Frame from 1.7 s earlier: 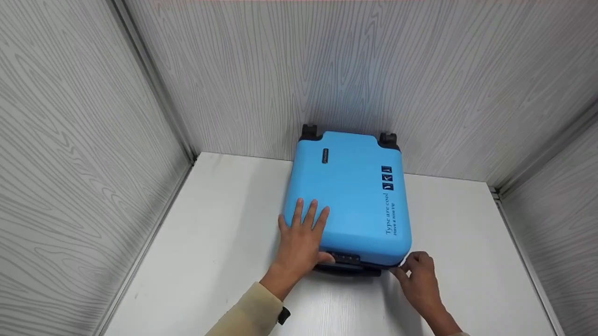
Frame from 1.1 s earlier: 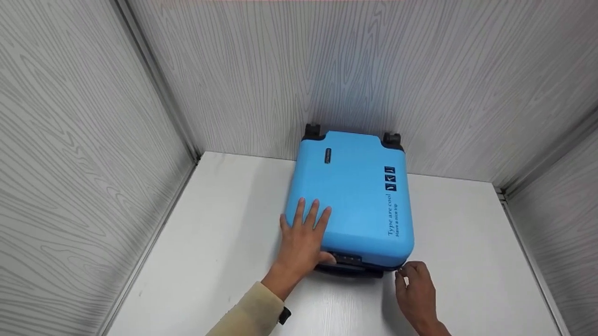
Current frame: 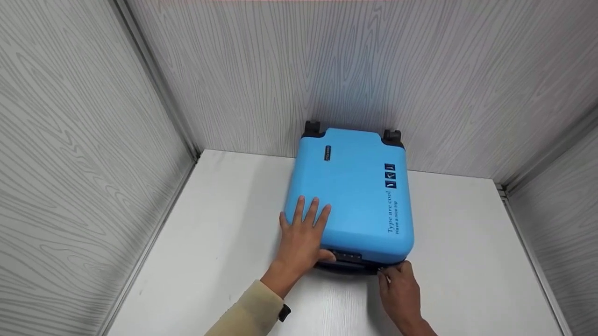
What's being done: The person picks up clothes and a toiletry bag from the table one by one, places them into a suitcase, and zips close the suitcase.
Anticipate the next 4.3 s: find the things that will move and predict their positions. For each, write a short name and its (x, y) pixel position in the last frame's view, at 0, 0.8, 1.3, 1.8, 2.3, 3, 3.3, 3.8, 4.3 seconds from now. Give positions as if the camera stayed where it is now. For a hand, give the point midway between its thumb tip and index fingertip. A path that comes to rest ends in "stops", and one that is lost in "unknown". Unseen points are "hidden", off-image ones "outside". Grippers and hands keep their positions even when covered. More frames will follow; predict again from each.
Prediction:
right hand: (376, 269) (360, 268) (348, 266) (349, 267) (349, 266) (339, 263) (333, 266) (323, 264) (316, 262)

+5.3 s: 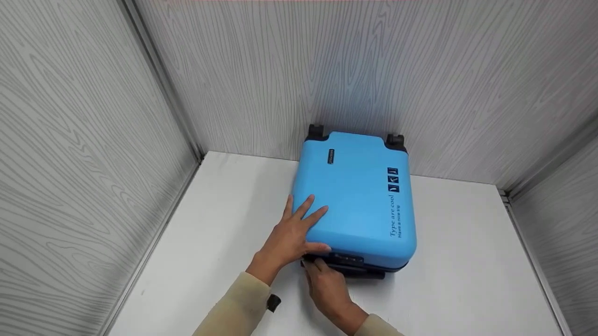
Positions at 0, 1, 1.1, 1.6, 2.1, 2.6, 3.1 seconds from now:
blue hard-shell suitcase: (353, 200) (353, 201) (353, 200) (350, 203) (346, 210) stops
left hand: (324, 222) (298, 194) (298, 194) (303, 200) (310, 223) (298, 189) (299, 189)
right hand: (302, 261) (387, 218) (389, 216) (398, 206) (401, 203) (401, 219) (399, 218)

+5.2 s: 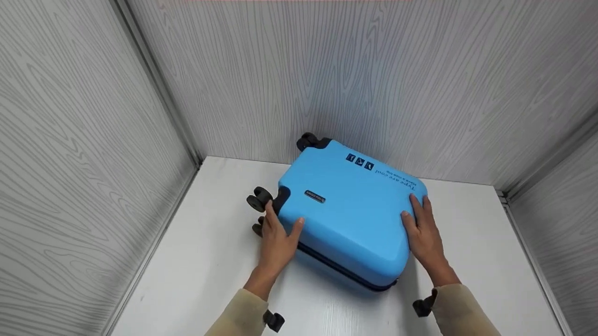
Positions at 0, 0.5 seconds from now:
right hand: (404, 199) (398, 223)

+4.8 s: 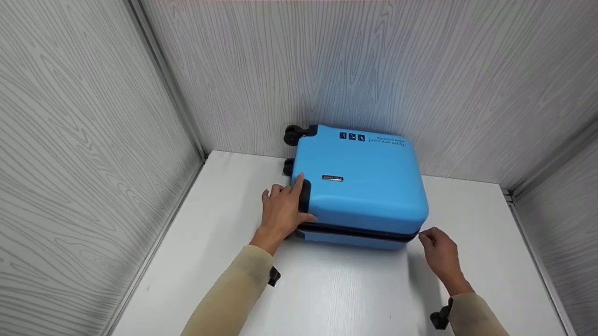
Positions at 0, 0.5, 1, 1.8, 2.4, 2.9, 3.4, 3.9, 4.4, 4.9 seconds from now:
right hand: (416, 232) (413, 236) (404, 240) (391, 240) (389, 240) (375, 236) (370, 235) stops

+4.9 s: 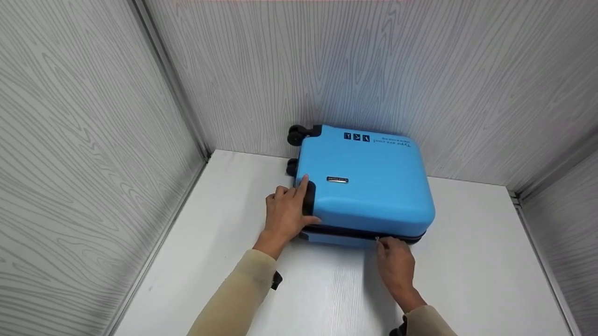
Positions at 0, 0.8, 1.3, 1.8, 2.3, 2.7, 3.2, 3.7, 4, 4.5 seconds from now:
right hand: (374, 238) (369, 237) (368, 237) (358, 237) (353, 237) (348, 237) (346, 237) (340, 236) (335, 236) (329, 236)

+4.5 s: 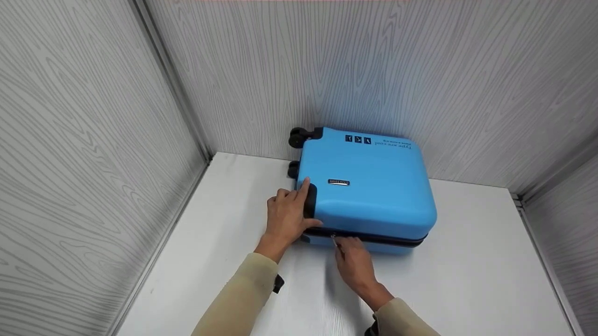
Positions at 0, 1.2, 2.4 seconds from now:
right hand: (331, 238) (313, 237) (340, 227)

